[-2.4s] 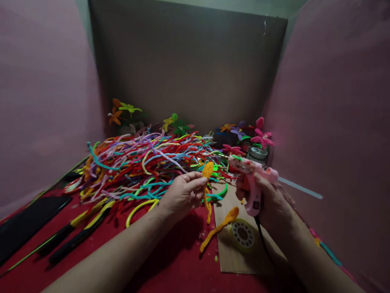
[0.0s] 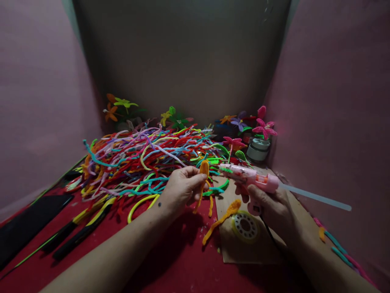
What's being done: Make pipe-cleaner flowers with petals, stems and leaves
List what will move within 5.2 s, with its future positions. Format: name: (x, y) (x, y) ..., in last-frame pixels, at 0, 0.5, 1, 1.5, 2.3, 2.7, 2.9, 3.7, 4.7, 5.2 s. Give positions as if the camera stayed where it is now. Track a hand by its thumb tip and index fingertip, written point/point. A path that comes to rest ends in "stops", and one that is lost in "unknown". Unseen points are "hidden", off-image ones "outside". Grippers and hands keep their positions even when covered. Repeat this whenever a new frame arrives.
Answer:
right hand: (247, 186)/(241, 193) (244, 187)/(237, 183) (245, 190)/(239, 187) (243, 188)/(234, 178) (243, 188)/(233, 176) (243, 189)/(234, 174) (241, 189)/(234, 171) (242, 189)/(232, 172) (242, 189)/(231, 172) (240, 190)/(229, 174)

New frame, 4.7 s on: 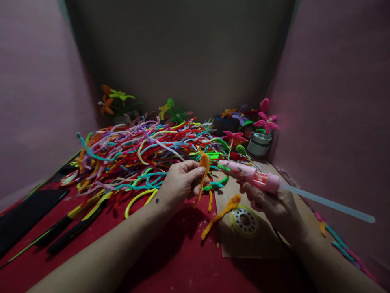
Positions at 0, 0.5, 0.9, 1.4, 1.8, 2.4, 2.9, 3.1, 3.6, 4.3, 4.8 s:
right hand: (243, 184)/(232, 165) (242, 184)/(230, 168) (243, 185)/(232, 168) (242, 187)/(230, 167) (239, 191)/(229, 171) (241, 192)/(232, 171) (241, 192)/(230, 174) (240, 191)/(232, 172) (238, 195)/(227, 172) (241, 192)/(231, 173) (239, 192)/(229, 173)

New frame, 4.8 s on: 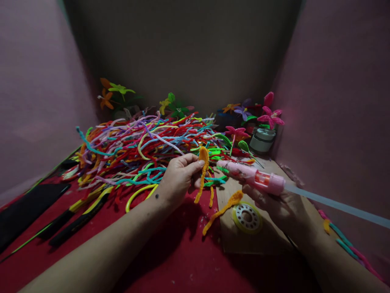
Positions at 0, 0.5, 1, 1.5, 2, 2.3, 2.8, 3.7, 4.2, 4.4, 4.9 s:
pink hot glue gun: (253, 177) (254, 178) (257, 175) (260, 173) (259, 173) (257, 174) (255, 172) (287, 196) (300, 204) stops
orange pipe-cleaner petal: (224, 209) (224, 209) (224, 209) (224, 209) (224, 209) (224, 209) (224, 209) (224, 209) (226, 214) (225, 210) (237, 227)
right hand: (242, 188)/(231, 168) (243, 188)/(229, 168) (245, 184)/(233, 165) (249, 181)/(241, 166) (249, 181)/(236, 165) (247, 183)/(236, 164) (245, 180)/(235, 161) (300, 203)/(287, 183) (236, 196)/(236, 197) (237, 194)/(234, 197) (250, 175)/(248, 176)

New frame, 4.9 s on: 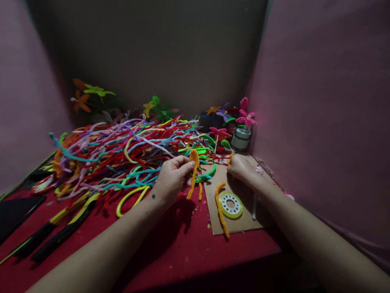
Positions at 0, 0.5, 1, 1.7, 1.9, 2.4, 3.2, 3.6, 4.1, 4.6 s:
orange pipe-cleaner petal: (195, 166) (196, 166) (201, 166) (201, 166) (201, 167) (201, 170) stops
orange pipe-cleaner petal: (230, 160) (237, 148) (205, 175) (209, 168) (212, 168) (211, 171) (211, 172) stops
left hand: (196, 163)/(194, 169) (198, 163)/(196, 167) (202, 163)/(207, 160) (201, 164)/(202, 170) (203, 166)/(201, 175) (203, 170)/(200, 177) stops
right hand: (231, 169)/(230, 171) (242, 158)/(237, 156) (218, 181)/(211, 182) (210, 165)/(209, 170) (211, 166)/(211, 167) (211, 170)/(208, 171) (212, 171)/(208, 174) (211, 171)/(204, 171) stops

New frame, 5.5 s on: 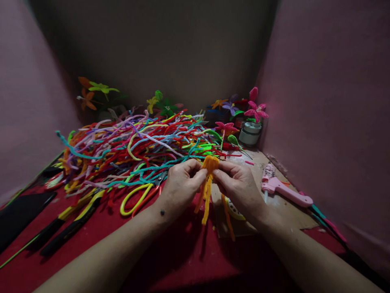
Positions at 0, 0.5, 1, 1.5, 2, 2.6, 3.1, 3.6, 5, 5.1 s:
left hand: (207, 170)/(207, 177) (206, 168)/(206, 174) (209, 168)/(207, 168) (203, 164)/(203, 159) (202, 165)/(204, 164) (198, 165)/(204, 165) (202, 164)/(204, 169) (203, 166)/(206, 168) (204, 170)/(204, 164) (203, 170)/(204, 167)
right hand: (214, 171)/(205, 172) (207, 173)/(205, 181) (208, 175)/(205, 182) (207, 182)/(205, 188) (208, 183)/(206, 190) (208, 183)/(208, 190) (208, 183)/(210, 192) (207, 180)/(212, 192) (221, 173)/(214, 178) (221, 172)/(215, 180)

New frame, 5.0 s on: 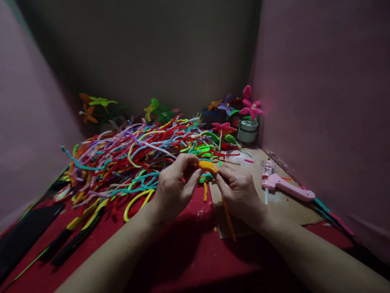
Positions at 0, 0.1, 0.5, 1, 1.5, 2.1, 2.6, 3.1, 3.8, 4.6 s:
orange pipe-cleaner petal: (207, 166) (207, 166) (208, 168) (206, 168) (210, 169) (207, 175) (209, 168) stops
left hand: (200, 172)/(200, 166) (199, 172)/(199, 169) (197, 174)/(200, 174) (197, 172)/(199, 172) (203, 168)/(199, 157) (203, 171)/(204, 168) (206, 165)/(204, 165) (203, 164)/(202, 164) (203, 165)/(202, 166) (211, 172)/(212, 171)
right hand: (217, 174)/(211, 179) (218, 173)/(212, 181) (220, 172)/(211, 176) (216, 173)/(208, 178) (217, 173)/(215, 184) (210, 179)/(212, 192) (219, 174)/(210, 177) (217, 175)/(205, 164) (215, 172)/(216, 173) (216, 176)/(217, 171)

